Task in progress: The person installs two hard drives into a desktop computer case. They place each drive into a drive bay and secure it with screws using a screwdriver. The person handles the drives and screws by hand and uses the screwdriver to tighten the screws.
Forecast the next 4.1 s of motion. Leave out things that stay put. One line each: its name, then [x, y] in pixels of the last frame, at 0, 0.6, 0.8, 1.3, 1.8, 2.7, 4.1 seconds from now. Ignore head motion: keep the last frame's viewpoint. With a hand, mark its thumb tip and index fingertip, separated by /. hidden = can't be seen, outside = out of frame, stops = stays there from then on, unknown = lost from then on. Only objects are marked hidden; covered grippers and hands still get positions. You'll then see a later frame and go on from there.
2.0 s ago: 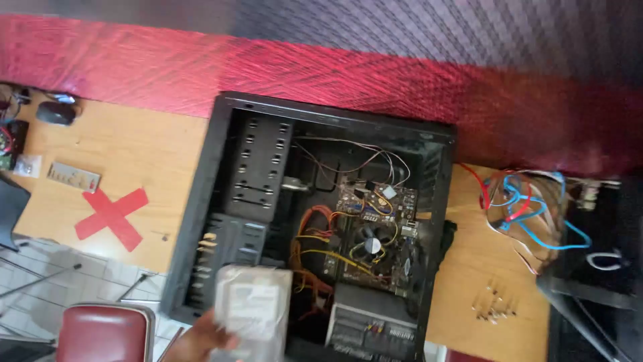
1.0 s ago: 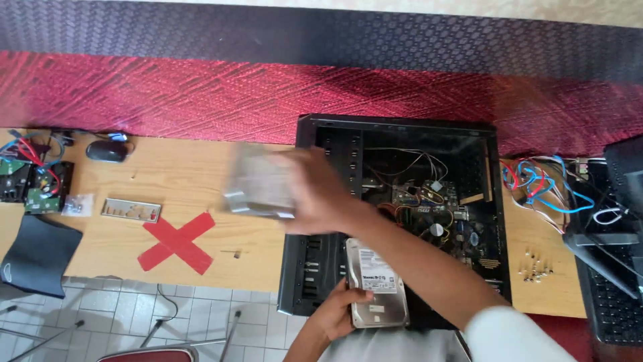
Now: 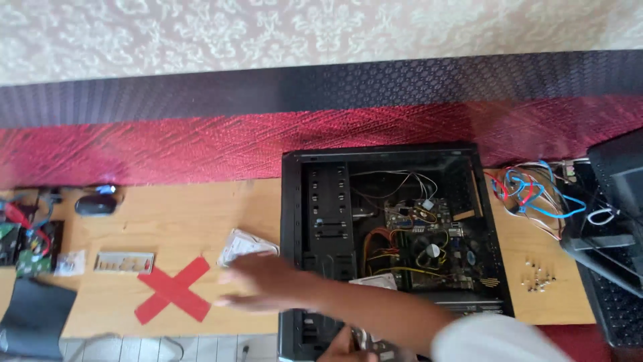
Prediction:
hard drive with blue circuit board: [376, 285] [435, 295] [454, 302] [436, 304] [415, 305] [421, 191] [385, 201]
left hand: [369, 344]/[372, 305] [433, 336]/[447, 297] [482, 357]/[456, 287] [414, 298]/[405, 261] [386, 298]/[381, 283] [380, 258]/[370, 236] [376, 256]/[375, 247]
right hand: [228, 298]/[233, 276] [454, 361]/[463, 300] outside/[458, 276] [474, 313]/[415, 319] [484, 330]/[467, 286] [438, 202]/[445, 186] [397, 207]/[392, 194]

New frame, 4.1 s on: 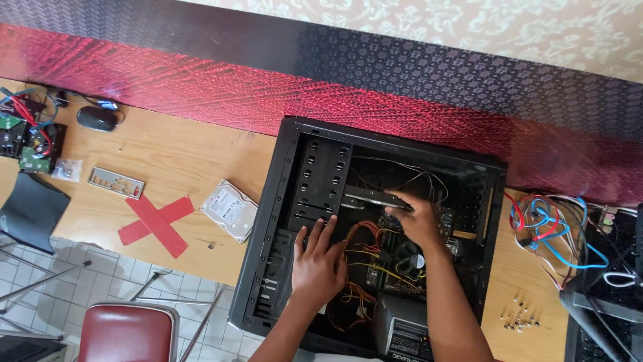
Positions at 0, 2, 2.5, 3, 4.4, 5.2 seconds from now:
hard drive with blue circuit board: [374, 198] [353, 191] stops

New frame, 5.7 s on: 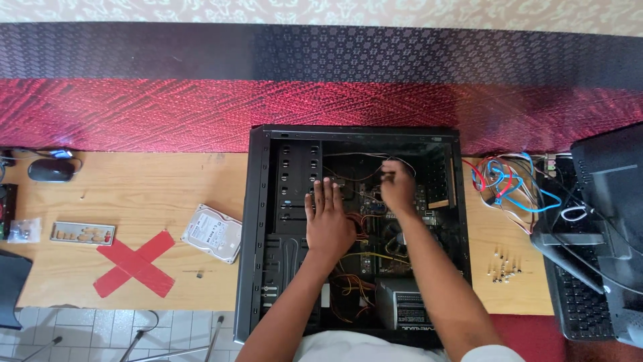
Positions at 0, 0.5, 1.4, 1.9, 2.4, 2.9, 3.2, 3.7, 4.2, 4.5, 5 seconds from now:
green-handled screwdriver: hidden hidden [500, 260] [510, 262] [582, 260] [404, 315] [418, 314] [475, 332] [463, 331] [458, 330] [440, 305]
small silver screw: hidden hidden hidden hidden [542, 237] [382, 305] [361, 308] [354, 305] [345, 302] [342, 304] [338, 305]
left hand: [346, 222]/[335, 187] [347, 223]/[334, 186] [345, 223]/[335, 186] [342, 220]/[334, 188] [343, 218]/[337, 188] [381, 330]/[388, 313] [361, 313]/[364, 314] [355, 305]/[356, 291] [348, 309]/[346, 294] [346, 313]/[346, 299] [341, 312]/[340, 305]
right hand: [387, 177]/[383, 165] [453, 192]/[442, 183] [489, 255]/[494, 249] [496, 259]/[502, 252] [550, 239]/[557, 255] [381, 317]/[386, 307] [396, 319]/[378, 301] [487, 345]/[466, 316] [477, 344]/[456, 316] [474, 341]/[452, 316] [454, 316]/[435, 286]

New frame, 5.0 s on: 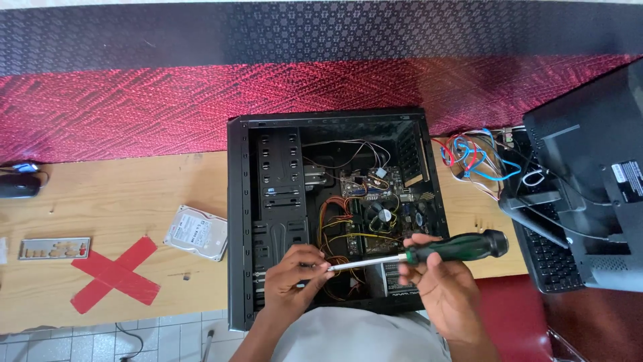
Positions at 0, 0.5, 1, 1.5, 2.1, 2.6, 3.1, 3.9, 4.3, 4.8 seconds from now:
green-handled screwdriver: [422, 254] [411, 248] [391, 250] [415, 230] [418, 234] [419, 234] [418, 235] [395, 171] [359, 154] [351, 152]
small silver screw: [329, 268] [331, 268] [324, 259] [346, 227] [353, 241] [359, 242] [358, 243] [323, 159] [299, 153] [295, 153]
left hand: [332, 275]/[330, 268] [332, 276]/[331, 267] [328, 271]/[329, 246] [349, 227]/[341, 186] [347, 203]/[340, 168] [344, 199]/[336, 175] [339, 197]/[335, 183] [345, 198]/[334, 180] stops
right hand: [435, 261]/[416, 240] [454, 238]/[435, 230] [431, 241]/[417, 244] [455, 228]/[439, 228] [459, 229]/[441, 223] [460, 228]/[442, 222] [460, 227]/[441, 222] [435, 180]/[444, 171] [382, 159]/[394, 142] [376, 155]/[384, 140]

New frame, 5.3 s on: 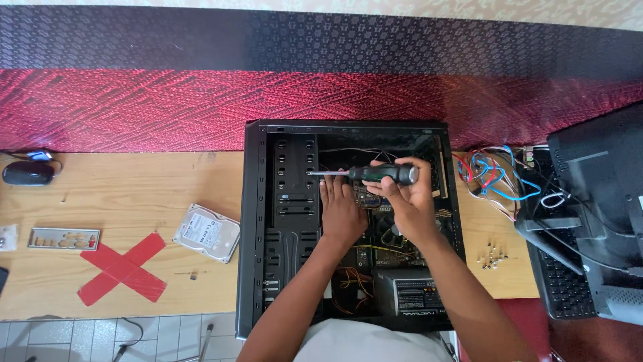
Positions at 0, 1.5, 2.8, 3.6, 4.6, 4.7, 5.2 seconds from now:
green-handled screwdriver: [364, 174] [362, 174] [375, 168] stops
small silver screw: [308, 173] [308, 173] [314, 164] stops
left hand: [358, 210]/[350, 192] [361, 210]/[349, 186] [361, 212]/[349, 179] [357, 204]/[349, 183] [359, 199]/[346, 179] [359, 202]/[346, 183] [360, 198]/[345, 176]
right hand: [387, 179]/[398, 162] [385, 180]/[395, 164] [404, 173]/[415, 158] [407, 174]/[417, 160] [411, 173]/[422, 160] [412, 174]/[422, 160] [406, 173]/[415, 160]

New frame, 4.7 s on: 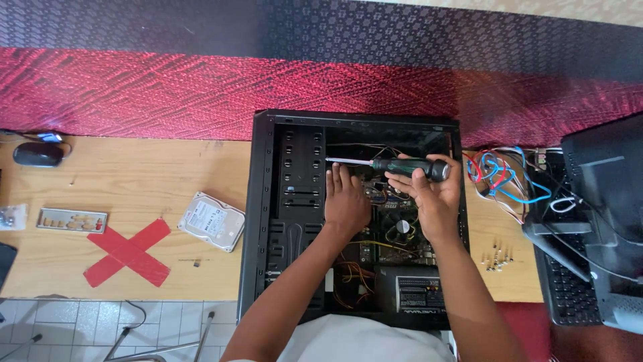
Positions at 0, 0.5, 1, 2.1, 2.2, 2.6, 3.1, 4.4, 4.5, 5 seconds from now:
green-handled screwdriver: [388, 165] [385, 164] [369, 164] [338, 145] [339, 149] [336, 144] [330, 142] [332, 146] [332, 146] [328, 150]
small silver screw: [328, 159] [323, 160] [314, 166] hidden hidden hidden hidden hidden hidden hidden
left hand: [365, 197]/[352, 177] [365, 193]/[351, 171] [364, 196]/[352, 175] [365, 197]/[350, 164] [363, 197]/[350, 164] [360, 194]/[349, 164] [360, 195]/[348, 161] [360, 193]/[354, 163] stops
right hand: [420, 170]/[431, 156] [414, 169]/[424, 156] [392, 168]/[403, 151] [344, 154]/[325, 138] [343, 165]/[332, 146] [327, 160]/[328, 139] [331, 144]/[317, 137] [339, 150]/[327, 133] [337, 148]/[332, 129] [331, 155]/[319, 138]

